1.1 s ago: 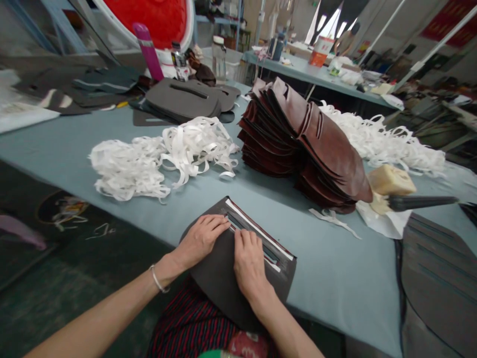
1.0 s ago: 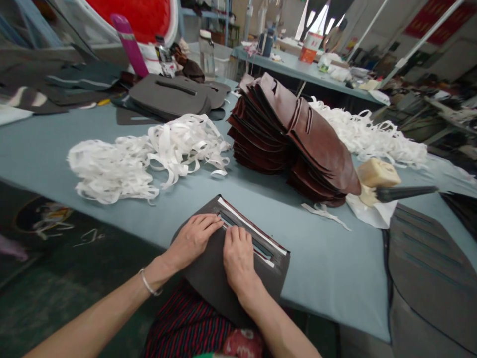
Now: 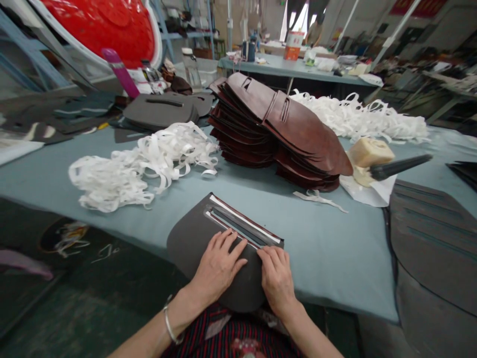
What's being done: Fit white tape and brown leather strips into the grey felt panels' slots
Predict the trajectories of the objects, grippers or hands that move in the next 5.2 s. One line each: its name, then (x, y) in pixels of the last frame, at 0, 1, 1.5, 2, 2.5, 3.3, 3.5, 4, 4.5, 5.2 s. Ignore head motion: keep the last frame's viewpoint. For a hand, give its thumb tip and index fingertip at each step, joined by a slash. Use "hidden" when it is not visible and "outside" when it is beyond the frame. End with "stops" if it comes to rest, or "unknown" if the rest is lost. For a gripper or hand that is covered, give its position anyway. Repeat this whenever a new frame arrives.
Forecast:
grey felt panel with brown leather edge: (222, 254) (225, 246) (239, 235) (226, 217) (237, 224) stops
white tape strip: hidden hidden hidden hidden hidden (170, 207) (199, 208) (231, 244) (234, 245) (236, 245)
left hand: (244, 259)/(247, 241) (246, 277)/(245, 246) (225, 245)/(239, 222) (193, 204)/(197, 201) (99, 211)/(101, 199) (121, 199)/(119, 188) (134, 199)/(129, 185) (196, 236)/(199, 244) (195, 237)/(195, 241) (195, 236)/(196, 240)

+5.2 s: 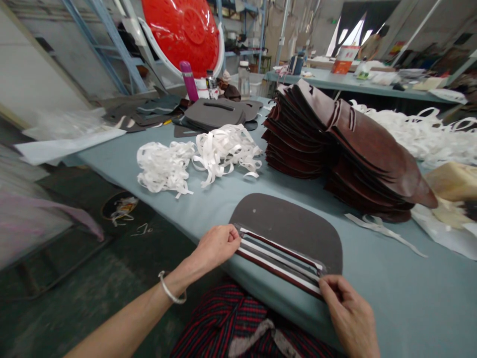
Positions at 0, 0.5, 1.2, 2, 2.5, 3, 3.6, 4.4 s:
grey felt panel with brown leather edge: (287, 241) (287, 241) (287, 241) (277, 232) (283, 236) stops
white tape strip: (279, 262) (282, 260) (278, 258) (261, 244) (270, 255) (265, 246) (266, 247) (251, 222)
left hand: (236, 239)/(237, 243) (243, 255)/(250, 245) (247, 266)/(258, 248) (239, 244)/(246, 229) (238, 243)/(240, 229) (290, 266)/(292, 268) (312, 284)/(310, 283) (239, 218)/(240, 202)
right hand: (322, 282)/(322, 289) (327, 282)/(325, 291) (324, 282)/(322, 285) (284, 257)/(280, 263) (311, 273)/(308, 277) (323, 281)/(314, 282) (322, 283)/(315, 284) (312, 277)/(308, 275)

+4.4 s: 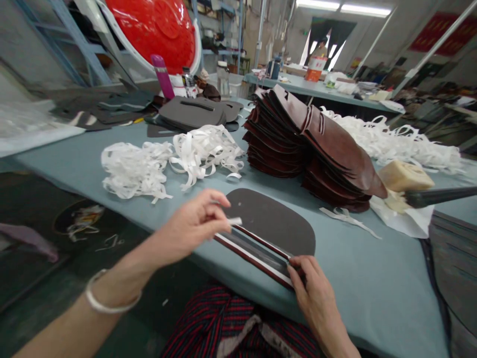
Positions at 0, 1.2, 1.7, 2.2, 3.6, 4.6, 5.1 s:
grey felt panel with brown leather edge: (268, 234) (268, 234) (268, 234) (268, 234) (263, 228) (253, 229) (251, 231)
white tape strip: (233, 222) (254, 252) (255, 250) (253, 248) (256, 249) (241, 241) (239, 239)
left hand: (221, 219)/(221, 203) (220, 226)/(219, 230) (221, 225)/(220, 229) (221, 228)/(222, 228) (236, 251)/(243, 237) (222, 234)/(221, 225) (222, 234)/(221, 225)
right hand: (292, 267)/(288, 266) (288, 275)/(288, 280) (287, 271)/(289, 279) (290, 269)/(291, 281) (281, 263)/(276, 266) (265, 249)/(264, 251) (265, 245)/(264, 250)

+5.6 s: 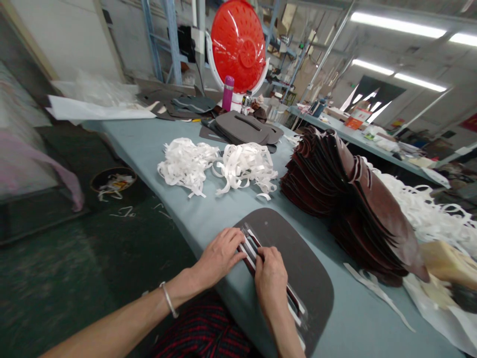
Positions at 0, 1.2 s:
white tape strip: (253, 257) (271, 285)
right hand: (263, 256)/(256, 253) (310, 337)/(298, 327)

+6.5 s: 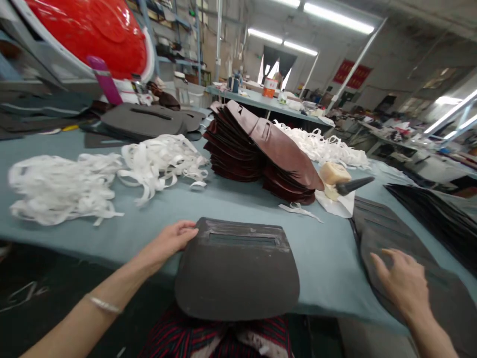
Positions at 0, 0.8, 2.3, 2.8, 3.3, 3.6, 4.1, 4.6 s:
dark grey slotted felt panel: (238, 268) (232, 279) (227, 262) (211, 252) (229, 288) stops
white tape strip: (198, 185) (198, 185) (198, 185) (201, 185) (219, 209) (228, 217) (241, 235) (233, 266)
left hand: (203, 229)/(201, 226) (201, 255)/(204, 253) (192, 245)/(196, 235) (198, 185)/(200, 182) (208, 208)/(217, 199) (190, 184)/(198, 179) (241, 226)/(234, 235) (204, 247)/(200, 254)
right hand: (360, 246)/(365, 245) (288, 254)/(278, 247) unknown

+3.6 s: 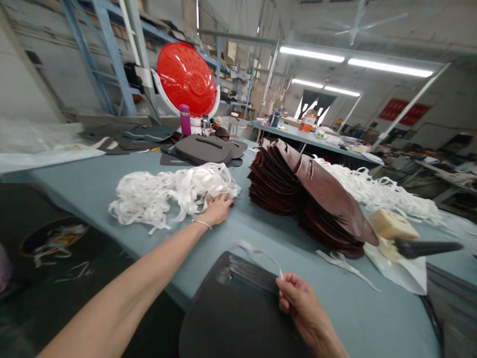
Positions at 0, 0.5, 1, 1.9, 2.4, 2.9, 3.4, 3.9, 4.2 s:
dark grey slotted felt panel: (238, 316) (238, 316) (238, 316) (238, 316) (238, 316) (238, 316) (259, 319) (236, 308) (229, 319)
white tape strip: (261, 253) (275, 280) (261, 317) (269, 288) (267, 287) (263, 285) (257, 277) (275, 294) (278, 298)
left hand: (230, 209)/(237, 205) (281, 273)/(270, 281) (236, 284)/(230, 290) (230, 261)/(227, 267) (229, 272)/(237, 266) (237, 290)/(255, 279) (230, 276)/(247, 264) (225, 269)/(237, 254) (230, 264)/(243, 251)
right hand: (276, 273)/(281, 282) (283, 288)/(283, 301) (303, 347)/outside (315, 309)/(317, 326) (322, 314)/(321, 327) (322, 318)/(321, 321) (281, 301)/(277, 299) (249, 257)/(241, 257) (242, 260)/(236, 255)

